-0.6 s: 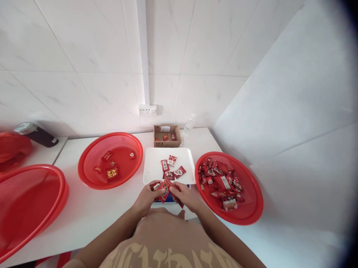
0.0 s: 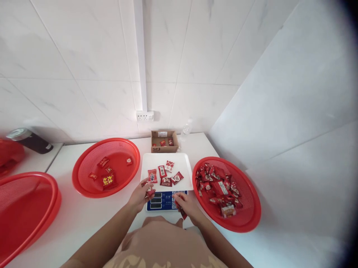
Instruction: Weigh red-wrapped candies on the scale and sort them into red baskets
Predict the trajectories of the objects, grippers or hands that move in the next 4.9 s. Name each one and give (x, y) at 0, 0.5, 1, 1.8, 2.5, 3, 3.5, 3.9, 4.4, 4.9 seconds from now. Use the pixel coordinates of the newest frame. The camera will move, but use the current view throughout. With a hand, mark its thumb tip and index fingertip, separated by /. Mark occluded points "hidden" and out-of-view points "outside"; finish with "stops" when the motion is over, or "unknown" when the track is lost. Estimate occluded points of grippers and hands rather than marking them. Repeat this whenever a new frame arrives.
red plastic basket: (21, 214) (21, 214) (21, 214) (21, 214) (21, 214) (21, 214) (90, 170) (101, 186) stops
red candy with blue-white print: (152, 176) (146, 178) (159, 179) stops
red candy with white emblem: (177, 178) (177, 178) (177, 178) (177, 178) (177, 178) (177, 178) (177, 178) (176, 178) (168, 179) (124, 188)
red candy with pale picture: (150, 194) (149, 193) (158, 197) (159, 195) (166, 208) (179, 195) hidden hidden hidden hidden
long dark red candy: (181, 209) (175, 212) (179, 212) (179, 212) (180, 218) (191, 208) hidden hidden hidden hidden
left hand: (152, 182)/(149, 179) (156, 192)/(149, 182) (165, 187)/(158, 176) (166, 193)/(161, 181) (172, 213)/(170, 192) (152, 189)/(150, 175) (113, 188)/(109, 183) (130, 200)/(131, 196) (147, 198)/(148, 191) (124, 188)/(128, 187)
right hand: (173, 194)/(174, 200) (167, 200)/(168, 199) (172, 200)/(172, 200) (173, 199)/(173, 199) (168, 205)/(173, 206) (184, 191)/(186, 197) unknown

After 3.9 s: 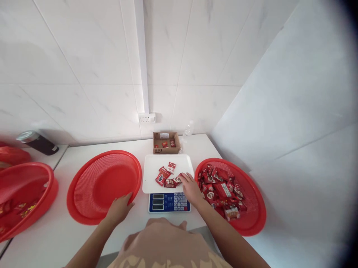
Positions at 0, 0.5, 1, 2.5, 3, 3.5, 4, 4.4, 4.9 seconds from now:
red candy with blue-white print: (161, 178) (161, 178) (161, 178) (142, 186) (124, 184) stops
red candy with white emblem: (178, 179) (170, 181) (126, 189) (120, 199) stops
dark red candy: (170, 183) (170, 183) (170, 183) (167, 183) (168, 181) (133, 186) (106, 203) stops
red candy with white label: (165, 172) (165, 172) (165, 172) (165, 172) (165, 172) (164, 172) (162, 176) (148, 189) (148, 195)
white and red patterned candy: (171, 167) (171, 167) (171, 167) (171, 167) (171, 167) (171, 167) (171, 167) (171, 167) (166, 175)
left hand: (133, 201)/(133, 197) (149, 199)/(150, 192) (126, 189)/(131, 188) (147, 188)/(147, 188) (149, 192)/(150, 191) (131, 184)/(134, 184) (147, 190)/(149, 190) (149, 186)/(150, 187) (150, 192)/(151, 191)
right hand: (187, 185)/(179, 177) (169, 185)/(168, 179) (169, 176)/(168, 174) (163, 186)/(162, 185) (167, 184)/(166, 182) (166, 179)/(164, 173) (167, 180)/(160, 179) (161, 181)/(158, 177) (170, 177)/(166, 178)

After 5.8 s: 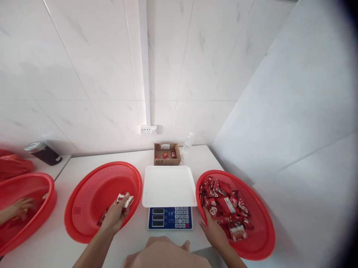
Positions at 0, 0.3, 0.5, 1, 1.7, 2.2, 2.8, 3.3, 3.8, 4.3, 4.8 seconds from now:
red candy with white label: (121, 199) (119, 196) (118, 198) (112, 200) hidden hidden hidden hidden hidden hidden hidden
white and red patterned candy: (129, 201) (127, 198) (125, 193) (128, 195) stops
small bright red candy: hidden hidden hidden hidden hidden hidden hidden hidden (162, 200) (153, 194) (158, 184)
red candy with dark picture: hidden hidden hidden hidden hidden hidden hidden hidden (154, 205) (158, 202) (174, 204)
left hand: (130, 194)/(127, 199) (129, 192)/(122, 202) (128, 197)/(125, 196) (116, 196)/(117, 195) (122, 204)/(117, 208) (125, 199)/(123, 195) (137, 198)/(138, 195) (137, 198)/(138, 195) (166, 198)/(166, 196) (156, 194)/(152, 198) (160, 198)/(157, 191)
right hand: (202, 219)/(203, 207) (204, 222)/(204, 210) (204, 222)/(204, 210) (207, 222)/(206, 212) (208, 223)/(206, 213) (202, 220)/(204, 208) (206, 213)/(209, 201) (215, 204)/(215, 200) (172, 191)/(172, 185) (171, 190)/(175, 183) (182, 189)/(184, 194)

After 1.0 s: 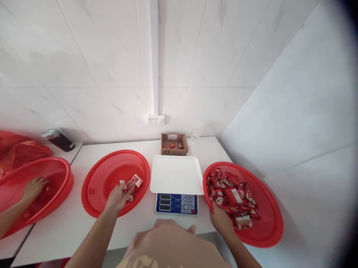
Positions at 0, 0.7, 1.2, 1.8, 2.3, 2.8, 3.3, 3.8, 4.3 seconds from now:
small bright red candy: hidden hidden hidden hidden hidden (173, 186) (164, 181) (168, 171) (168, 171)
red candy with dark picture: hidden hidden hidden hidden hidden (176, 189) (174, 188) (186, 191) (171, 182)
left hand: (126, 181)/(127, 181) (131, 188)/(127, 192) (134, 184)/(132, 181) (146, 184)/(146, 181) (146, 184)/(146, 181) (175, 185)/(174, 184) (164, 181)/(160, 184) (168, 185)/(164, 178) (162, 193)/(162, 189)
right hand: (212, 209)/(211, 200) (213, 211)/(212, 201) (208, 207)/(210, 197) (211, 201)/(215, 190) (221, 193)/(221, 190) (180, 178)/(180, 174) (179, 178)/(182, 172) (189, 178)/(191, 182) (189, 179)/(189, 178)

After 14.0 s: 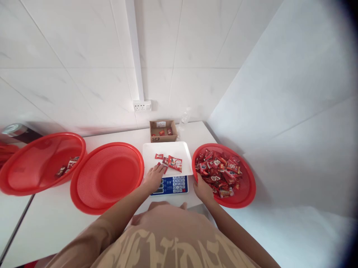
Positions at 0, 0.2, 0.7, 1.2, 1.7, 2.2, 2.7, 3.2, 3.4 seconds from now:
small bright red candy: (159, 156) (159, 156) (159, 156) (159, 156) (159, 156) (159, 156) (157, 156) (157, 176) hidden
dark red candy with white print: (166, 161) (166, 161) (166, 161) (166, 161) (167, 162) (158, 172) (136, 168) (111, 164) (111, 164)
red candy with dark picture: (161, 168) (161, 165) (143, 170) (120, 175) stops
large red and white candy packet: (175, 163) (175, 163) (175, 163) (173, 163) (136, 171) (130, 169) stops
left hand: (159, 176)/(166, 168) (159, 170)/(166, 166) (134, 171)/(132, 162) (159, 177)/(160, 172) (133, 170)/(135, 167) (154, 177)/(155, 177) (123, 171)/(130, 167) (155, 177)/(157, 176) (163, 183)/(165, 185)
right hand: (196, 182)/(197, 173) (196, 182)/(197, 172) (191, 179)/(193, 167) (178, 169)/(172, 159) (166, 166)/(164, 159) (161, 175)/(156, 169) (159, 166)/(153, 159) (160, 174)/(156, 170) (160, 183)/(157, 177)

